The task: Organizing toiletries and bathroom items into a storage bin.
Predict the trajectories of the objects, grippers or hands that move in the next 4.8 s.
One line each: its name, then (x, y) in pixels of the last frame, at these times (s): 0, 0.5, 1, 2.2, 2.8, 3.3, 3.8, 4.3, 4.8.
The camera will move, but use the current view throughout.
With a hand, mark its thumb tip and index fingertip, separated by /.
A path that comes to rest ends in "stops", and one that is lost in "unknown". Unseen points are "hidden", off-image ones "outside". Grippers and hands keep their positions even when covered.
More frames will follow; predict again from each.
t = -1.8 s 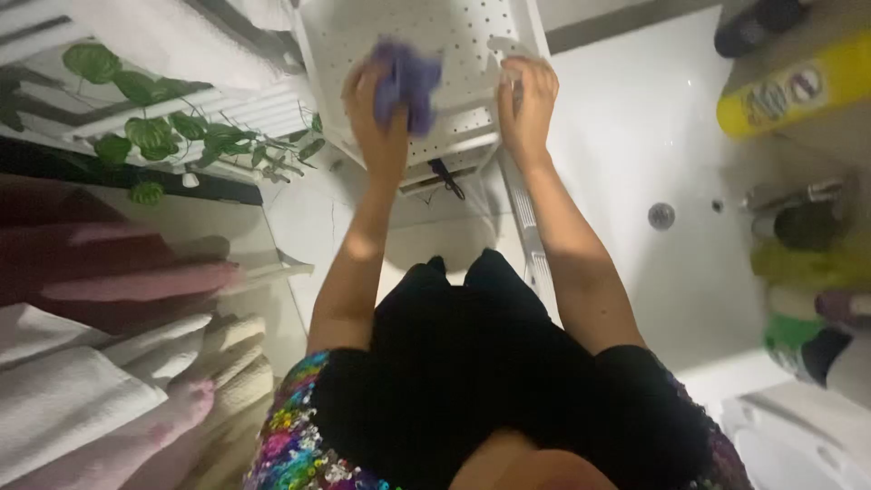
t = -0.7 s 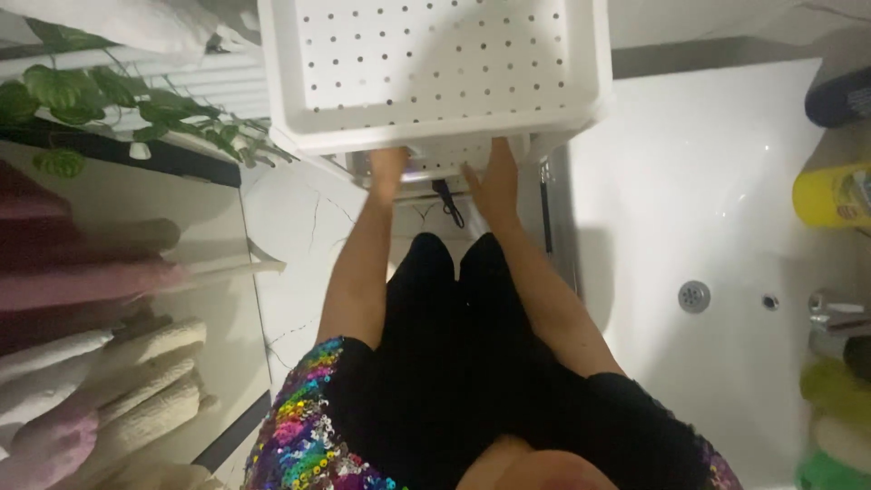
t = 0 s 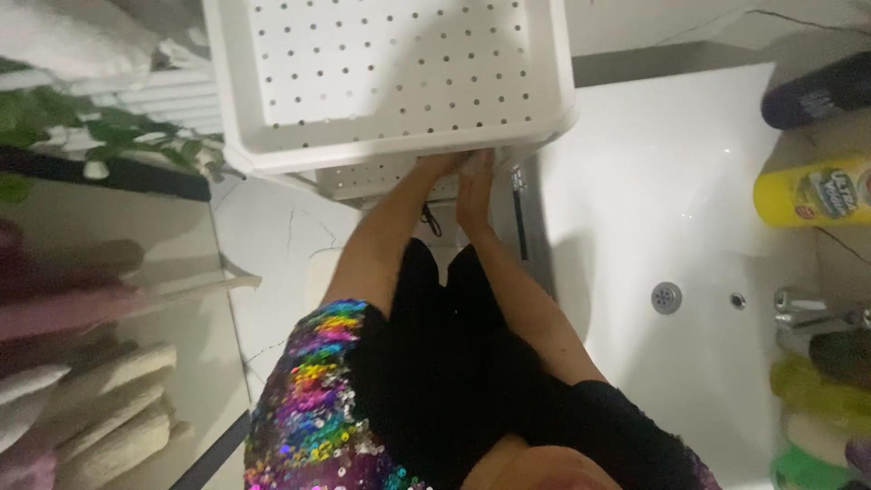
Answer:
purple cleaning cloth: hidden hidden hidden hidden hidden (440, 134) (398, 128) (436, 138) (491, 158)
left hand: (476, 164)/(479, 139) (391, 150)/(382, 140) (463, 148)/(464, 129) (402, 119)/(400, 114) (402, 131)/(392, 122) (456, 156)/(457, 146) (410, 148)/(409, 143) (437, 164)/(438, 147) (497, 190)/(504, 167)
right hand: (467, 164)/(486, 137) (469, 167)/(492, 146) (461, 170)/(487, 144) (440, 175)/(447, 160) (444, 164)/(460, 148) (453, 156)/(478, 111) (456, 150)/(487, 97) (462, 165)/(497, 105) (511, 164)/(542, 121)

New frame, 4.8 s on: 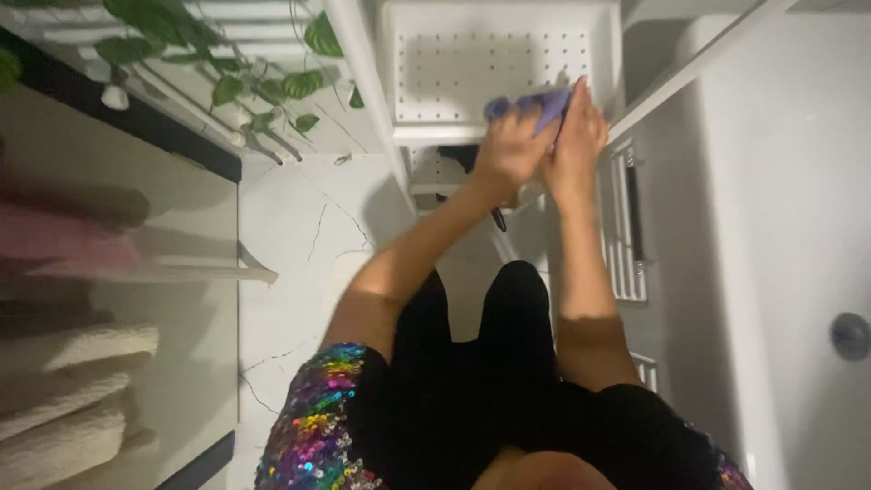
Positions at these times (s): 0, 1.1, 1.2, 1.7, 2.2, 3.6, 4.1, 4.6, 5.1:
purple cleaning cloth: (536, 108) (610, 85) (580, 82) (493, 63) hidden hidden hidden (609, 9) (606, 51)
left hand: (537, 142)/(548, 117) (581, 91)/(598, 62) (532, 100)/(550, 77) (498, 92)/(518, 68) (432, 30)/(436, 2) unknown
right hand: (546, 126)/(586, 80) (579, 103)/(662, 52) (585, 104)/(668, 53) (586, 77)/(681, 34) (492, 114)/(529, 43) (479, 92)/(496, 66) (483, 89)/(503, 59) (471, 98)/(495, 48) (632, 133)/(620, 134)

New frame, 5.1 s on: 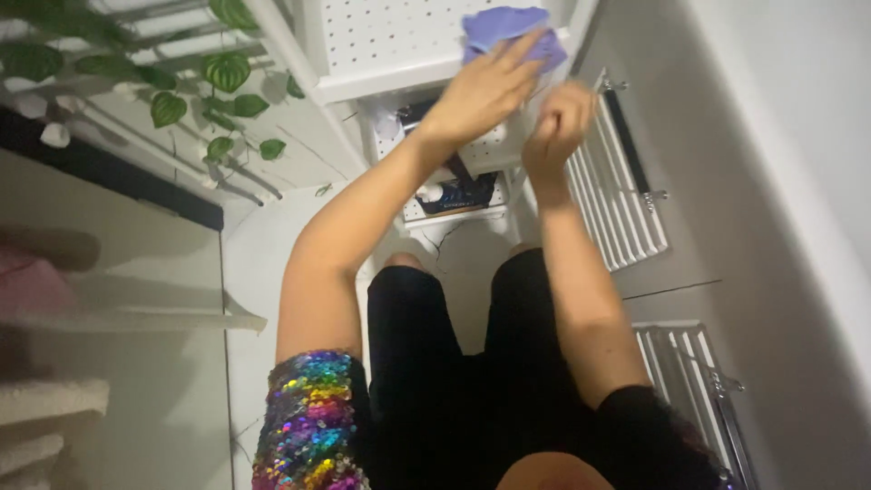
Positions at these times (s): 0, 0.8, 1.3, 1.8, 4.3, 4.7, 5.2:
purple cleaning cloth: (512, 37) (408, 148) (368, 190) (580, 128) (405, 107) (401, 116) (385, 113)
right hand: (550, 108)/(542, 112) (466, 79)/(500, 46) (486, 87)/(510, 37) (504, 90)/(509, 92) unknown

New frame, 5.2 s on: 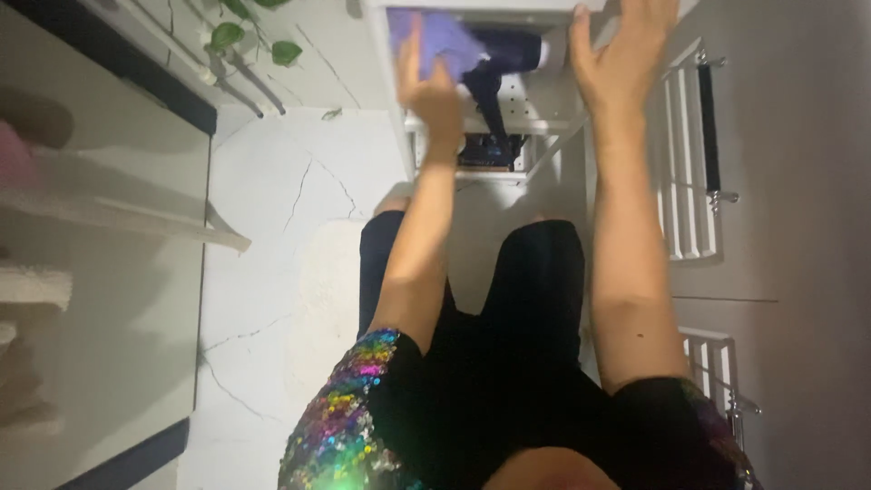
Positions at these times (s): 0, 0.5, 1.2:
purple cleaning cloth: (437, 42) (438, 42) (456, 44)

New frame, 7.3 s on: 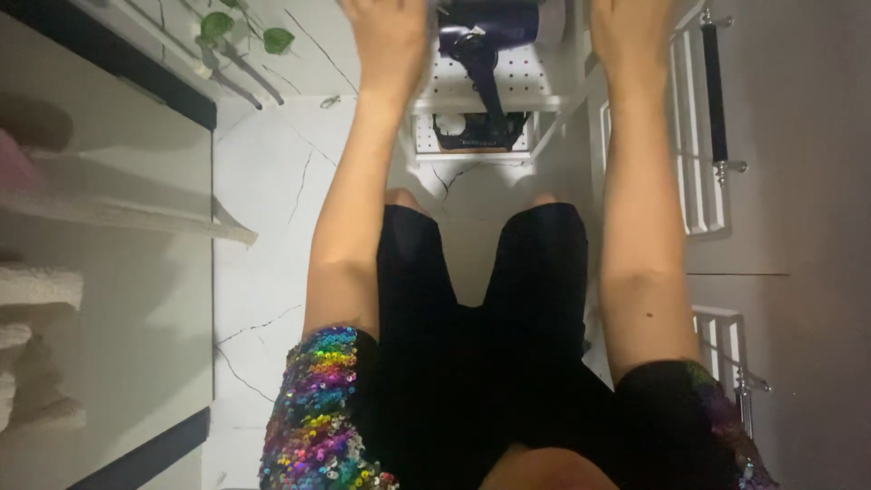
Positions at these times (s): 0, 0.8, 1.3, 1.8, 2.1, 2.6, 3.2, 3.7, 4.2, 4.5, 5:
black storage bin of toiletries: (479, 131) (479, 131) (479, 131) (463, 172) (468, 159) (484, 154) (441, 259) (502, 328) outside hidden hidden
pink and white box: hidden hidden hidden hidden hidden (458, 149) (402, 255) (412, 279) (561, 284) outside outside

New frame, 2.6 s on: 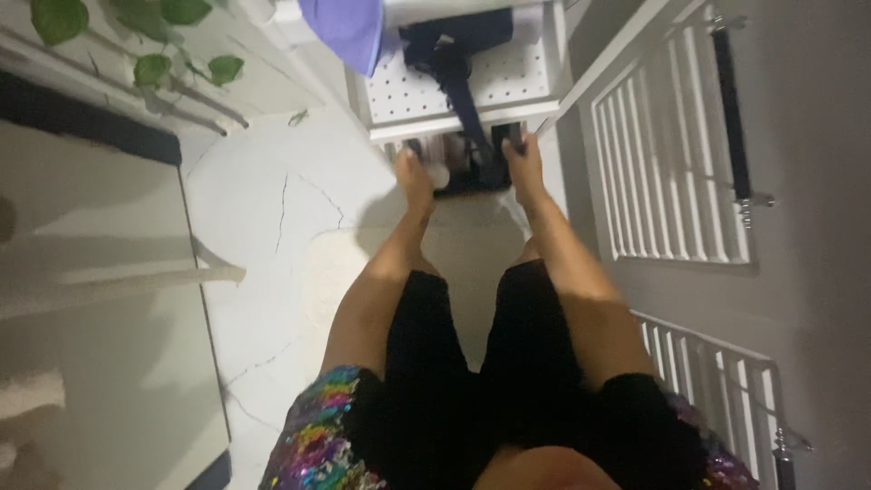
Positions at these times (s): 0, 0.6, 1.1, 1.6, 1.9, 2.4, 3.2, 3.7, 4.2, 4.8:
black storage bin of toiletries: (465, 161) (433, 271) (502, 355) hidden hidden hidden hidden outside outside hidden
pink and white box: (441, 150) (395, 263) (407, 292) (559, 294) outside outside outside outside outside outside
left hand: (407, 152)/(413, 155) (382, 276)/(382, 279) (381, 309)/(377, 322) (536, 309)/(502, 318) (789, 265)/(741, 285) outside outside outside outside outside
right hand: (506, 140)/(509, 133) (463, 257)/(473, 273) (492, 318)/(490, 319) (684, 384)/(667, 388) outside outside outside (851, 326)/(853, 318) outside outside

